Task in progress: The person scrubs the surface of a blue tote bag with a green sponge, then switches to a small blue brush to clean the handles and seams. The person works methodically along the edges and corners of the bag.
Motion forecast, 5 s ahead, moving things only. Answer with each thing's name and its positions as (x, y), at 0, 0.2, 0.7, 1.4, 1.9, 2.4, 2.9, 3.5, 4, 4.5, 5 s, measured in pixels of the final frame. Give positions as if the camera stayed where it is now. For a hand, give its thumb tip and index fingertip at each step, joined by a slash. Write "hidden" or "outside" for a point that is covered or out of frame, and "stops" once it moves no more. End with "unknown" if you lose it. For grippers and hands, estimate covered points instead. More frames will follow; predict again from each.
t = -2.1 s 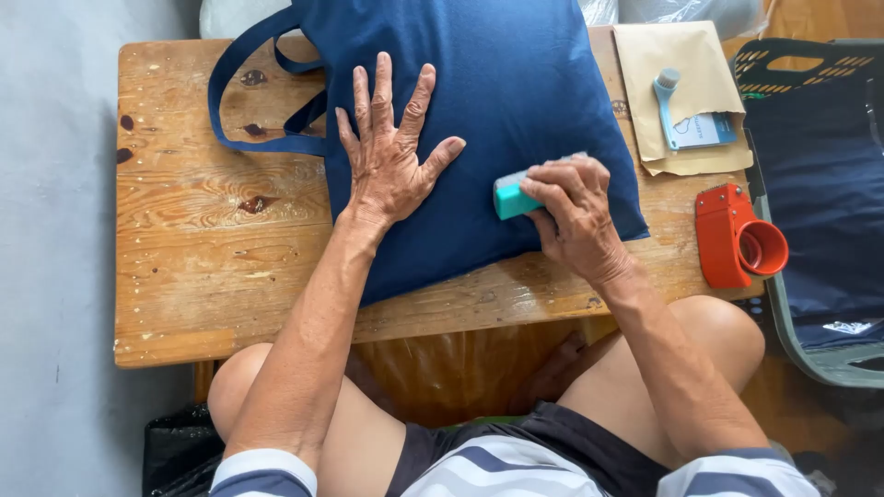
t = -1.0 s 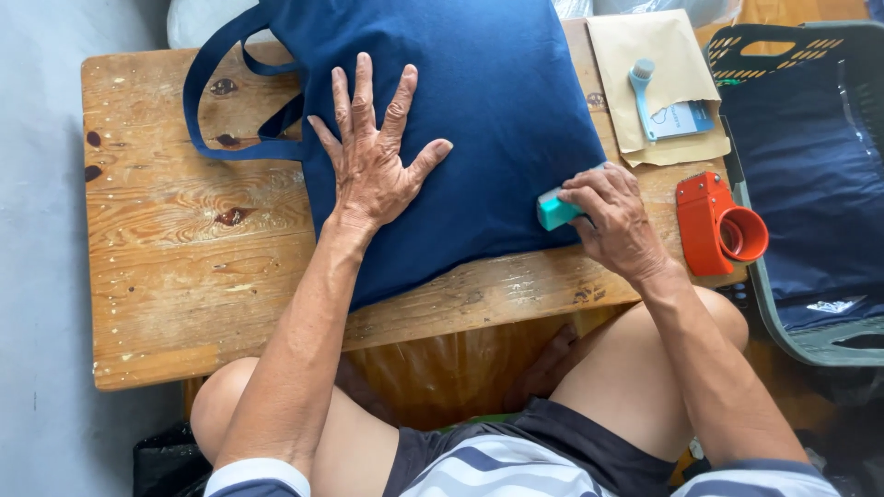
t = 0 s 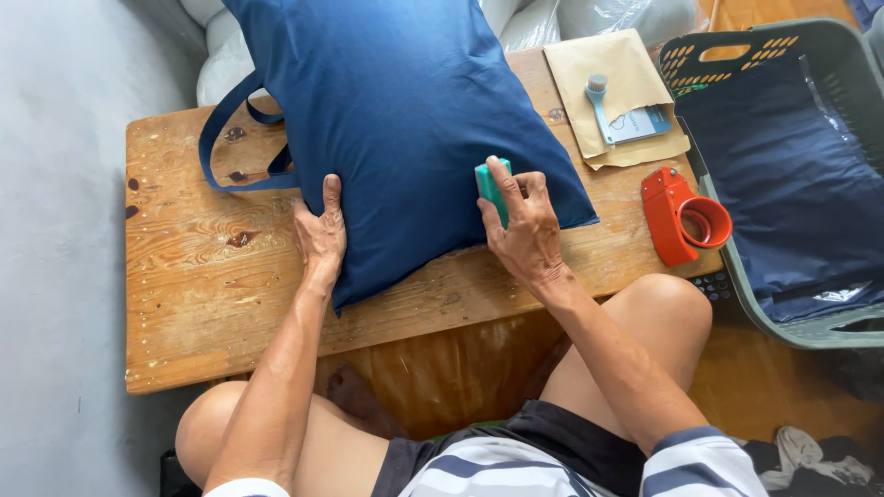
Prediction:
blue tote bag: (407, 110) (407, 104) (404, 106) (353, 139) (327, 137) (326, 138) (321, 143) (323, 142) (319, 120) (328, 125) (331, 126)
green block sponge brush: (495, 193) (526, 199) (588, 196) (512, 131) (426, 142) (500, 267) (496, 193) (515, 287) (497, 185) (429, 195) (449, 190)
left hand: (333, 166)/(307, 190) (337, 169)/(313, 194) (335, 172)/(316, 198) (399, 233)/(415, 258) (383, 109)/(380, 100) (467, 175)/(432, 93) (459, 174)/(423, 94) (456, 168)/(412, 93) (425, 84)/(405, 56) (396, 102)/(392, 62) (395, 104)/(389, 63)
right hand: (482, 201)/(491, 160) (520, 193)/(546, 160) (570, 203)/(589, 181) (509, 140)/(517, 93) (437, 162)/(421, 116) (500, 280)/(487, 258) (505, 205)/(485, 184) (515, 306)/(507, 274) (495, 206)/(493, 165) (426, 208)/(417, 180) (457, 207)/(440, 170)

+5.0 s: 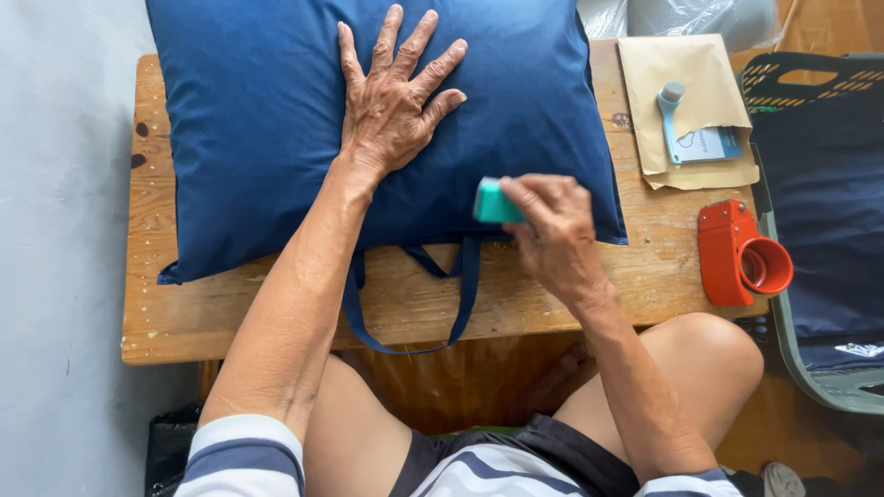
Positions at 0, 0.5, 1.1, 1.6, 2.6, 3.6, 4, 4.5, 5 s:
blue tote bag: (387, 108) (382, 107) (391, 102) (391, 104) (387, 106) (391, 110) (390, 112) (403, 115) (386, 121)
green block sponge brush: (508, 202) (520, 225) (427, 190) (433, 250) (333, 248) (313, 256) (479, 173) (347, 147) (254, 207)
left hand: (464, 94)/(466, 45) (470, 97)/(469, 49) (443, 87)/(447, 45) (411, 75)/(407, 23) (387, 69)/(376, 24) (395, 75)/(369, 15) (189, 115)/(183, 115) (202, 162)/(197, 158) (216, 171)/(196, 162)
right hand: (511, 220)/(504, 179) (525, 241)/(507, 210) (428, 202)/(423, 179) (442, 271)/(421, 238) (353, 248)/(326, 242) (308, 256)/(290, 260) (471, 177)/(495, 136) (345, 169)/(351, 118) (263, 226)/(252, 179)

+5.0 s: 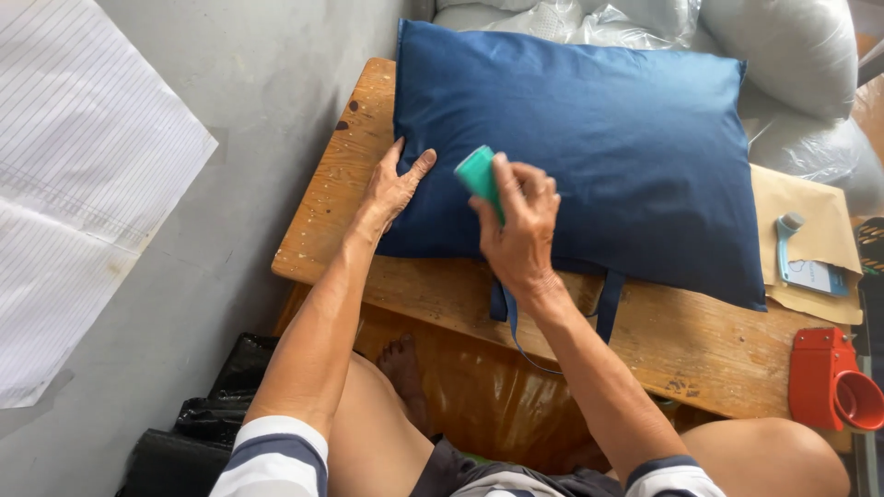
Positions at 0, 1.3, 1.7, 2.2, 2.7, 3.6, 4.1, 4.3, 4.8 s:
green block sponge brush: (482, 179) (441, 214) (432, 252) (435, 285) (482, 250) (502, 255) (591, 197) (566, 233) (614, 227)
left hand: (433, 150)/(403, 141) (436, 151)/(402, 143) (431, 153)/(400, 141) (523, 171)/(521, 124) (521, 171)/(516, 124) (524, 172)/(518, 124) (544, 180)/(520, 128) (542, 181)/(520, 129) (558, 190)/(523, 128)
right hand: (477, 196)/(497, 158) (438, 226)/(441, 203) (434, 259)/(425, 249) (435, 300)/(424, 269) (482, 259)/(483, 241) (503, 263)/(498, 246) (585, 209)/(595, 179) (566, 242)/(561, 224) (607, 242)/(616, 209)

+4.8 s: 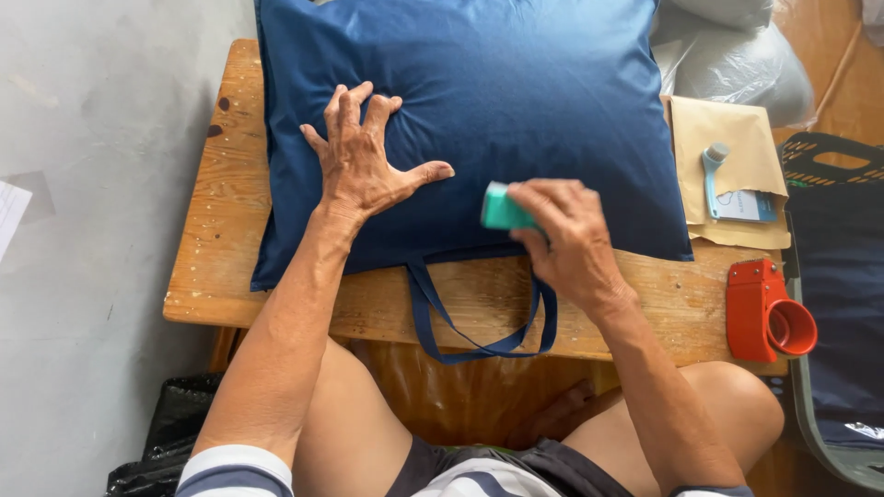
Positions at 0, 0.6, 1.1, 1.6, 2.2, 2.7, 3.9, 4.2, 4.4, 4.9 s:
green block sponge brush: (514, 208) (535, 271) (574, 227) (642, 176) (682, 240) (785, 140) (857, 101) (779, 20) (704, 51) (762, 114)
right hand: (511, 225)/(512, 189) (537, 286)/(522, 255) (590, 230)/(569, 220) (622, 176)/(693, 142) (670, 237)/(702, 224) (774, 139)/(805, 137) (811, 122)/outside (748, 24)/(836, 2) (687, 59)/(737, 28) (758, 140)/(776, 128)

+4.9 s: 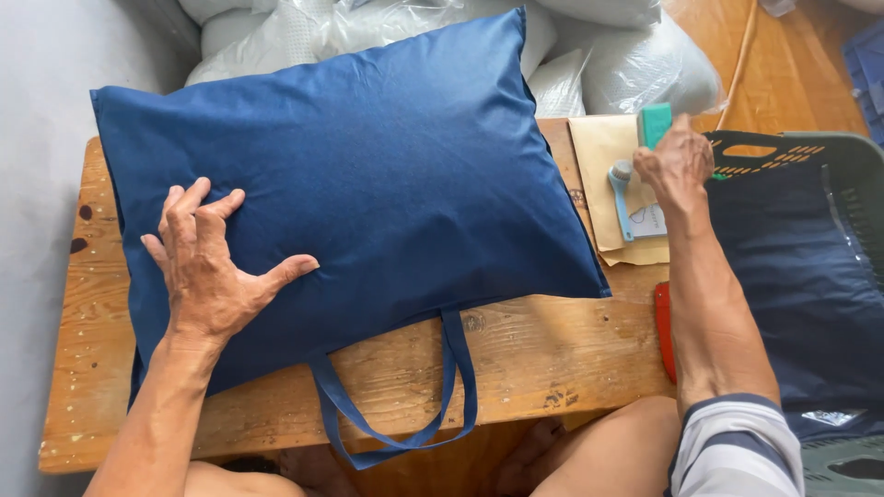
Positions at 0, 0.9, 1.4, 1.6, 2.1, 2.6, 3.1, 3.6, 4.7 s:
blue tote bag: (338, 204) (337, 235) (337, 235) (337, 235) (337, 235) (337, 249) (328, 250) (328, 247) (357, 267)
green block sponge brush: (655, 130) (655, 178) stops
small light-blue brush: (622, 197) (584, 218) (481, 315) (486, 339) (296, 439) (260, 436) (253, 394) (290, 340) (345, 428)
left hand: (312, 266)/(237, 197) (454, 348)/(420, 331) (453, 416)/(435, 392) (296, 361)/(272, 350) (150, 404)/(123, 385) (167, 388)/(160, 384) (163, 386)/(154, 384) (170, 391)/(163, 398) (220, 437)/(227, 454)
right hand: (657, 156)/(671, 141) (608, 242)/(598, 228) (493, 322)/(490, 318) (495, 349)/(496, 341) (309, 447)/(305, 443) (274, 445)/(275, 441) (229, 427)/(264, 401) (303, 337)/(298, 342) (303, 426)/(333, 446)

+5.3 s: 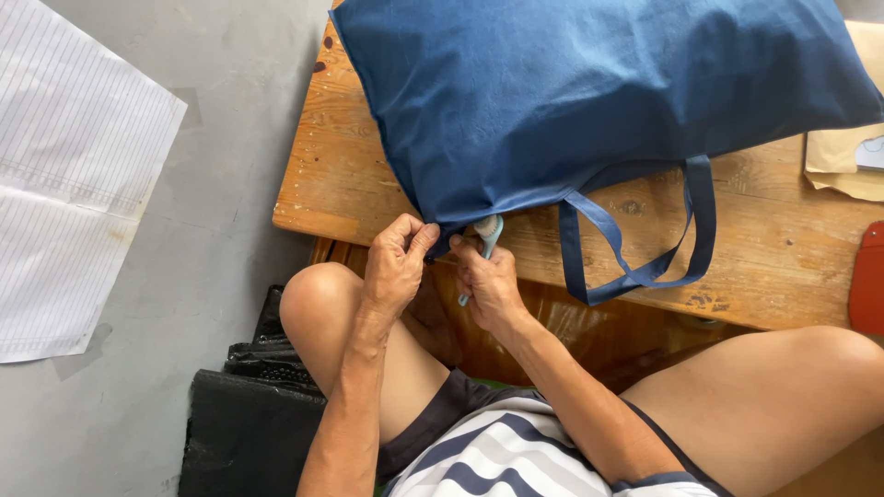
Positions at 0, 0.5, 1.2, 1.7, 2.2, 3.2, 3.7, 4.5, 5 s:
small light-blue brush: (482, 248) (468, 242) (515, 206) (455, 221) (526, 199) (560, 203) (577, 206) (556, 198) (541, 174)
left hand: (432, 224)/(432, 245) (431, 225)/(431, 242) (478, 230)/(449, 202) (457, 182)/(445, 187) (459, 182)/(447, 191) (579, 202)/(578, 198) (587, 152)/(583, 160) (550, 132)/(579, 119) (539, 113)/(583, 105)
right hand: (451, 240)/(460, 255) (469, 243)/(468, 230) (512, 203)/(517, 178) (448, 231)/(462, 213) (524, 203)/(539, 196) (519, 214)/(526, 209) (574, 206)/(590, 201) (551, 203)/(569, 195) (534, 181)/(549, 177)

